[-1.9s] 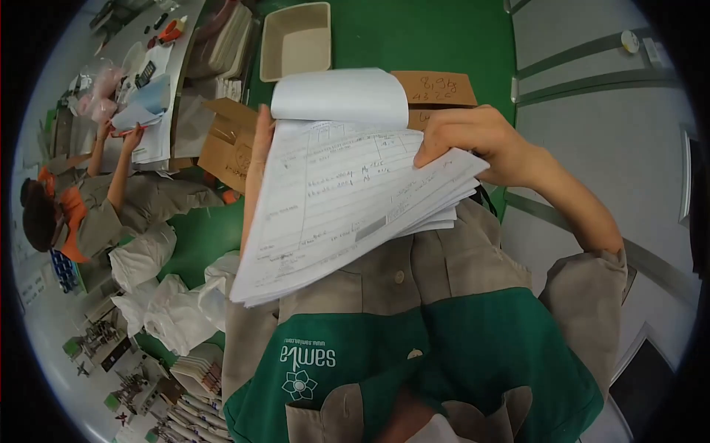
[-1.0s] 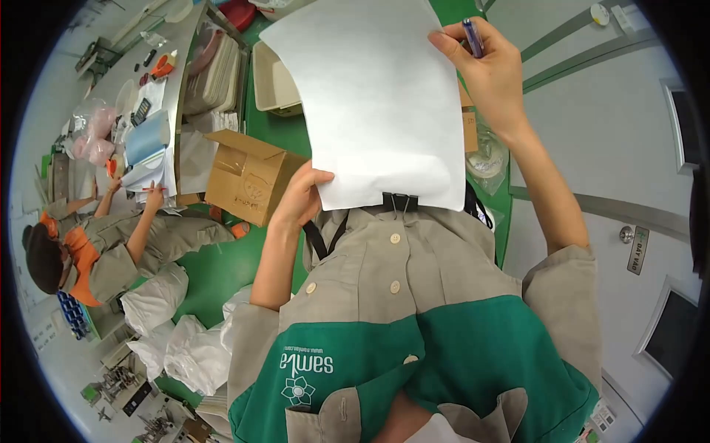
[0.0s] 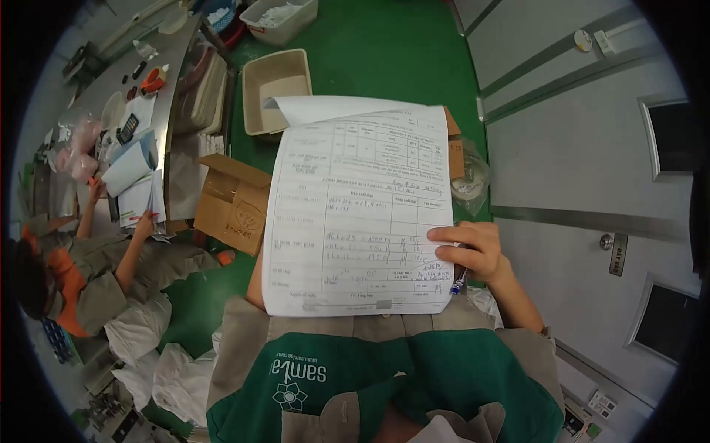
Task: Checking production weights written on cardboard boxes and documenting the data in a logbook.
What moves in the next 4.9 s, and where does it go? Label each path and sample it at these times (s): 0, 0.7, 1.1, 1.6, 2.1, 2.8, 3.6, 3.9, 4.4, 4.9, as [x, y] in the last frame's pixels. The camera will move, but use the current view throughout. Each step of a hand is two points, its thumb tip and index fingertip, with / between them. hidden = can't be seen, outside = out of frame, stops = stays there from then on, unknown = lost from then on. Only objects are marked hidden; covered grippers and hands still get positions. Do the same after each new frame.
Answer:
clipped paper logbook: [361, 205] [364, 166] [362, 160] [356, 167] [337, 156] [370, 176] [399, 205] [405, 199] [400, 197] [383, 214]
blue ballpoint pen: [458, 281] [455, 239] [455, 220] [448, 220] [412, 211] [425, 183] [442, 202] [446, 200] [435, 198] [410, 144]
left hand: [292, 154]/[313, 142] [273, 109]/[298, 100] [281, 99]/[284, 84] [250, 100]/[283, 91] [273, 126]/[274, 106] [345, 202]/[342, 191] [374, 211]/[372, 205] [383, 205]/[353, 190] [380, 212]/[380, 204] [351, 231]/[355, 226]
right hand: [440, 259]/[439, 250] [445, 217]/[445, 208] [447, 196]/[446, 189] [441, 194]/[438, 190] [413, 195]/[408, 191] [413, 184]/[425, 171] [431, 205]/[431, 199] [438, 204]/[437, 191] [435, 205]/[430, 187] [413, 148]/[413, 135]

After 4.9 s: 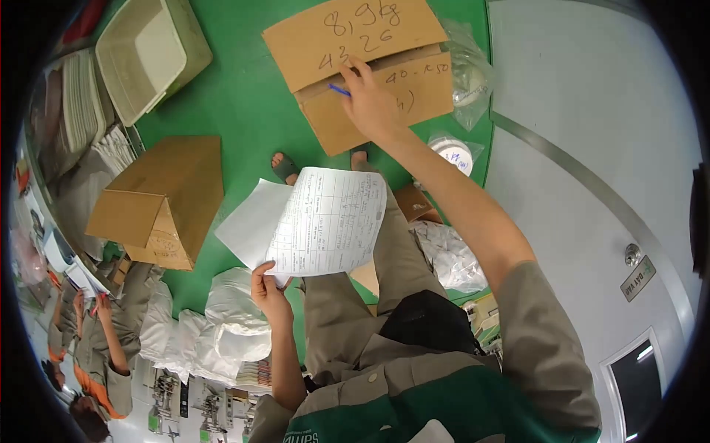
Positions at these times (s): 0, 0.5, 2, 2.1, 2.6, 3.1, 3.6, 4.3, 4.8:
clipped paper logbook: [311, 224] [310, 229] [318, 242] [318, 247] [315, 253] [282, 271] [272, 276] [275, 280] [277, 283]
blue ballpoint pen: [341, 91] [336, 76] [367, 64] [370, 64] [408, 44] [278, 131] [166, 227] [214, 250] [206, 254]
open cardboard box with circled marking: [161, 202] [161, 202] [161, 202] [161, 202] [161, 202] [161, 202] [196, 179] [207, 202] [209, 196]
left hand: [267, 274]/[271, 266] [279, 280]/[284, 270] [312, 289]/[314, 278] [316, 292]/[318, 281] [320, 292]/[320, 282] [299, 303]/[295, 295] [292, 309]/[287, 301] stops
right hand: [347, 96]/[344, 70] [341, 86]/[349, 71] [362, 79]/[368, 44] [365, 80]/[372, 47] [397, 62]/[403, 33] [280, 141]/[272, 123] [176, 229]/[158, 221] [217, 260]/[211, 243] [207, 263]/[202, 247]

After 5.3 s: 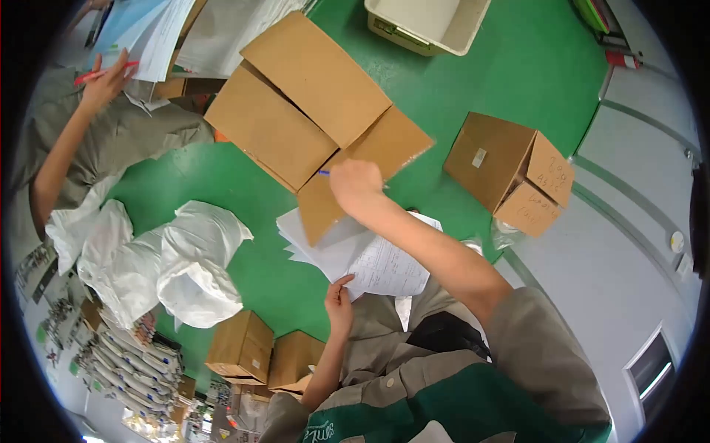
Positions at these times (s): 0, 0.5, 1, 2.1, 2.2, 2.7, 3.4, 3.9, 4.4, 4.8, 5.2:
clipped paper logbook: [357, 255] [370, 261] [378, 274] [385, 255] [389, 255] [492, 214] [524, 158] [539, 159] [535, 153] [538, 158] [544, 160]
blue ballpoint pen: [325, 173] [311, 151] [290, 215] [326, 218] [334, 214] [553, 205] [533, 193] [539, 181] [543, 178] [573, 205] [558, 184]
open cardboard box with circled marking: [311, 120] [310, 118] [301, 125] [325, 117] [326, 117] [292, 96] stops
left hand: [344, 289]/[351, 279] [358, 300]/[363, 289] [368, 302]/[374, 292] [375, 285]/[382, 272] [375, 286]/[382, 273] [466, 253]/[481, 241] [529, 158]/[518, 134] [542, 144]/[537, 123] [538, 165]/[550, 159] [538, 166]/[550, 155] [544, 172]/[561, 161]
right hand: [340, 184]/[342, 176] [316, 159]/[324, 152] [296, 220]/[303, 210] [332, 225]/[339, 210] [340, 221]/[346, 204] [547, 204]/[543, 198] [530, 188]/[524, 193] [537, 180]/[548, 170] [539, 178]/[547, 169] [587, 207]/[572, 192] [555, 172]/[553, 170]

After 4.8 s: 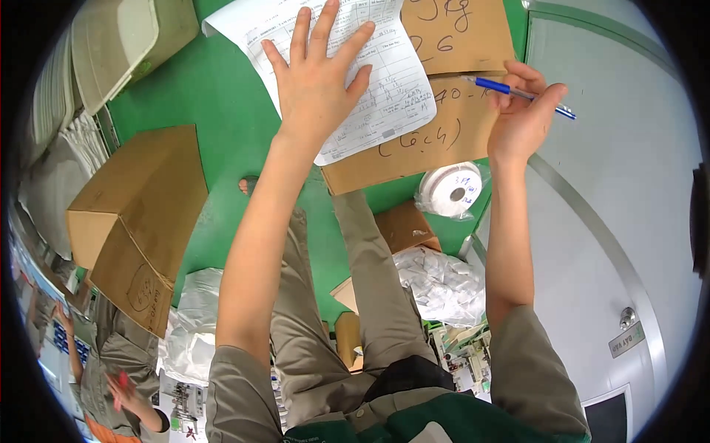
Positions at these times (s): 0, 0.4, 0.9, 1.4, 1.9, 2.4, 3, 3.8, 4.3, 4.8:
clipped paper logbook: [344, 61] [341, 61] [331, 60] [333, 60] [336, 61] [332, 60] [328, 61] [221, 435] hidden hidden
blue ballpoint pen: [521, 95] [440, 73] [418, 87] [410, 87] [415, 90] [412, 87] [436, 94] [669, 262] hidden hidden
left hand: [364, 70]/[369, 29] [381, 73]/[386, 24] [358, 78]/[369, 25] unknown
right hand: [563, 88]/[506, 62] [406, 53]/[404, 52] [377, 68]/[387, 68] [371, 71]/[380, 72] [376, 72]/[386, 75] [375, 67]/[386, 70] [403, 66]/[405, 68] unknown

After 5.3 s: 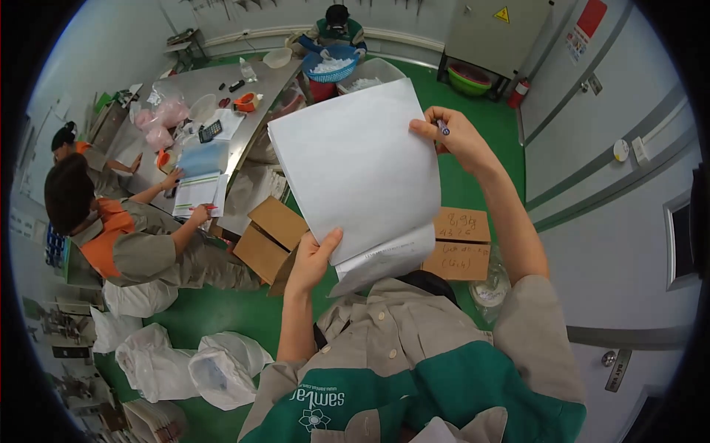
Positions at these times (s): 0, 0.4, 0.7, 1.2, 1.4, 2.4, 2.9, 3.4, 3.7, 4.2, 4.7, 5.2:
clipped paper logbook: [361, 179] [353, 177] [361, 180] [402, 158] [387, 190] [462, 173] [493, 192] [529, 195] [539, 192] [537, 167] [566, 206] [571, 218]
blue ballpoint pen: [443, 127] [451, 131] [462, 153] [492, 173] [506, 202] [493, 268] [511, 306] [522, 318] [520, 304] [514, 295] [589, 248] [591, 260]
left hand: [336, 231]/[346, 225] [321, 223]/[332, 215] [325, 217]/[337, 211] [319, 151]/[328, 152] [355, 106]/[358, 111] [420, 81]/[422, 88] [452, 102]/[460, 110] [497, 112]/[503, 114] [527, 107]/[521, 109] [554, 128]/[543, 127] [573, 147]/[556, 139] [581, 165]/[565, 149]
right hand: [411, 122]/[429, 134] [426, 117]/[430, 113] [446, 126]/[446, 112] [474, 146]/[480, 141] [476, 194]/[483, 187] [497, 241]/[484, 235] [511, 280]/[503, 276] [522, 295]/[517, 290] [524, 285]/[518, 280] [526, 281]/[519, 278] [600, 244]/[582, 244] [597, 252]/[590, 254]

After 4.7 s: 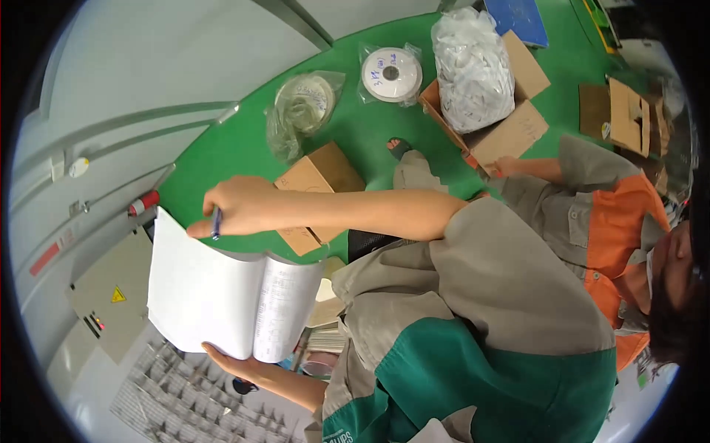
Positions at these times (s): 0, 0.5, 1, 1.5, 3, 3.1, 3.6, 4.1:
clipped paper logbook: [233, 293] [227, 267] [226, 267] [231, 278] [289, 339] [286, 331] [307, 292] [278, 239]
blue ballpoint pen: [216, 221] [217, 181] [216, 189] [220, 206] [336, 239] [339, 239] [312, 211] [322, 184]
left hand: [203, 346]/[204, 328] [196, 325]/[197, 317] [197, 329]/[200, 314] [202, 340]/[203, 318] [236, 388]/[230, 370] [236, 381]/[231, 361] [257, 342]/[256, 323] [253, 286]/[257, 284]
right hand: [200, 239]/[222, 221] [203, 203]/[216, 196] [196, 198]/[213, 198] [197, 218]/[214, 214] [349, 269]/[335, 269] [331, 260]/[307, 252] [291, 214]/[312, 236] [315, 201]/[321, 194]

